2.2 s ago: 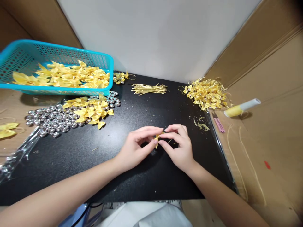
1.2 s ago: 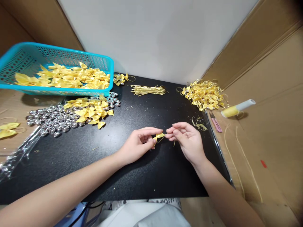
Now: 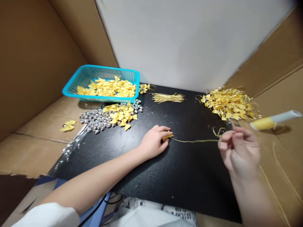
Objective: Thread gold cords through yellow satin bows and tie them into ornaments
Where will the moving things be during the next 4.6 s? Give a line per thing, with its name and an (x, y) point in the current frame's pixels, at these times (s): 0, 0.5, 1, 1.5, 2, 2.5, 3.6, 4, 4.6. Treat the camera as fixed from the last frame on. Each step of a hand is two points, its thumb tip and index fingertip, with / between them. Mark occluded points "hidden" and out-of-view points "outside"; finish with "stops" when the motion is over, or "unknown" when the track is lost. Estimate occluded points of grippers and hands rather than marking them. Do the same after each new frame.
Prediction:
yellow thread with needle: (195, 141) (186, 144) (184, 145) (186, 146) (183, 153) (181, 153) hidden hidden (182, 147)
left hand: (129, 142)/(135, 138) (81, 133)/(80, 129) (68, 134)/(67, 129) (76, 141)/(75, 140) (135, 140)/(132, 136) (136, 142)/(133, 139) (137, 149)/(139, 146) (140, 149)/(139, 149) (129, 134)/(128, 137)
right hand: (199, 135)/(197, 131) (168, 134)/(170, 134) (164, 133)/(163, 133) (157, 135)/(158, 136) (140, 145)/(140, 148) (140, 145)/(141, 150) (140, 147)/(139, 152) (136, 149)/(137, 145) (138, 148)/(138, 145)

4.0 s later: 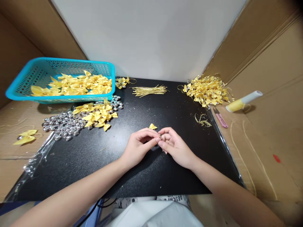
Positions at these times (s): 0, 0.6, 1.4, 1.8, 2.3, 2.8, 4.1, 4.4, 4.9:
yellow satin bow: (152, 127) (152, 127) (165, 136) (175, 141) (175, 141) (173, 134) (169, 117) (162, 113) (160, 121)
yellow thread with needle: hidden (159, 133) (195, 110) (185, 124) (193, 127) (226, 117) (205, 118) (175, 127) (163, 126)
small silver bell: (160, 138) (163, 136) (165, 134) (172, 137) (172, 137) (172, 131) (170, 122) (164, 123) (164, 133)
left hand: (122, 141)/(122, 142) (108, 128)/(108, 132) (126, 93)/(126, 105) (132, 108)/(128, 113) (121, 120)/(128, 111) (124, 145)/(128, 134) (118, 124)/(119, 122) (117, 122)/(114, 120) (119, 128)/(117, 128)
right hand: (119, 142)/(120, 138) (122, 141)/(122, 138) (120, 139)/(119, 136) (135, 131)/(133, 121) (137, 113)/(137, 112) (153, 82)/(153, 81) (182, 97)/(178, 99) (136, 129)/(131, 119) (127, 134)/(132, 146)

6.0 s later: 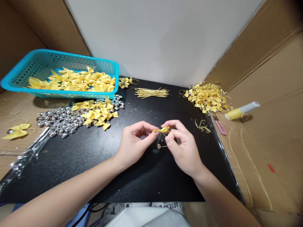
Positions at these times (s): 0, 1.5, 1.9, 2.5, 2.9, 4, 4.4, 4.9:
yellow satin bow: (161, 130) (160, 132) (161, 131) (160, 128) (160, 130) (161, 136) (166, 132) (164, 139)
yellow thread with needle: (162, 144) (161, 142) (161, 138) (160, 137) (159, 136) (162, 136) (163, 135) (167, 142)
left hand: (121, 135)/(119, 135) (117, 136)/(119, 137) (115, 136)/(117, 137) (113, 139)/(115, 138) (113, 138)/(116, 137) (119, 141)/(121, 143) (117, 134)/(117, 138) (121, 138)/(123, 140)
right hand: (128, 140)/(133, 151) (127, 141)/(131, 151) (126, 140)/(125, 150) (124, 141)/(121, 148) (123, 141)/(119, 149) (124, 135)/(122, 138) (144, 123)/(143, 118) (125, 130)/(124, 134)

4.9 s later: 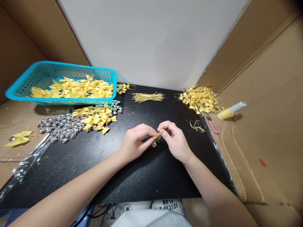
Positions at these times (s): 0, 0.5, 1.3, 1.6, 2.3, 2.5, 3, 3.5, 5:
yellow satin bow: (156, 137) (162, 142) (162, 145) (165, 148) (162, 139) (164, 141) (162, 143) (164, 146) (166, 148)
yellow thread with needle: (158, 139) (180, 128) (176, 128) (178, 125) (178, 119) (178, 121) (178, 123) stops
small silver bell: (154, 144) (162, 143) (160, 145) (162, 148) (163, 142) (162, 143) (162, 147) (162, 148) (165, 152)
left hand: (117, 139)/(119, 140) (120, 142)/(123, 146) (125, 145)/(118, 145) (125, 147)/(126, 146) (123, 143)/(122, 132) (123, 144)/(123, 135) (123, 148)/(124, 137) (125, 146)/(120, 146) (126, 152)/(128, 143)
right hand: (120, 131)/(120, 135) (176, 107)/(174, 112) (163, 105)/(163, 110) (159, 92)/(160, 97) (157, 90)/(159, 96) (157, 89)/(159, 95) (164, 87)/(165, 92) (158, 90)/(161, 94) (143, 101)/(147, 103)

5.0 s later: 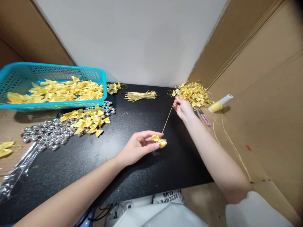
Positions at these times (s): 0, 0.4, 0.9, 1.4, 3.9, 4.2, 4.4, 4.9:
yellow satin bow: (159, 141) (157, 143) (152, 139) hidden (156, 152) stops
yellow thread with needle: (168, 117) (168, 119) (164, 117) hidden (157, 129) stops
small silver bell: (159, 144) (157, 147) hidden hidden (156, 154) stops
short gold cord: hidden hidden hidden hidden (152, 87) (159, 112) (158, 120) (154, 123)
left hand: (122, 148)/(123, 139) (121, 148)/(119, 144) (112, 142)/(114, 145) (113, 158)/(113, 159) unknown

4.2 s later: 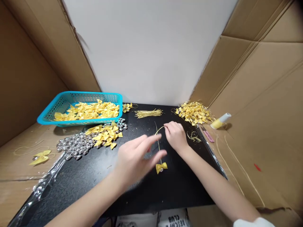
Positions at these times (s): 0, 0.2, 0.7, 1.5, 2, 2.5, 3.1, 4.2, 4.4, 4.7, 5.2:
short gold cord: (160, 129) (160, 136) (157, 139) (158, 137) (156, 138) (154, 141) (155, 144) (157, 143) stops
left hand: (120, 151)/(117, 138) (114, 142)/(111, 140) (115, 141)/(112, 140) (117, 140)/(116, 144) (116, 138)/(115, 136) (117, 140)/(114, 139) (120, 143)/(115, 144) (122, 144)/(116, 145) (122, 145)/(116, 146) (120, 144)/(115, 146) (119, 148)/(118, 147)
right hand: (127, 128)/(124, 128) (128, 136)/(124, 136) (127, 141)/(124, 143) (124, 141)/(125, 144) (123, 141)/(126, 140) (124, 143)/(126, 143) (122, 144)/(124, 144) (123, 143)/(125, 144) (123, 144)/(125, 144) (123, 144)/(124, 141) (123, 143)/(122, 145)

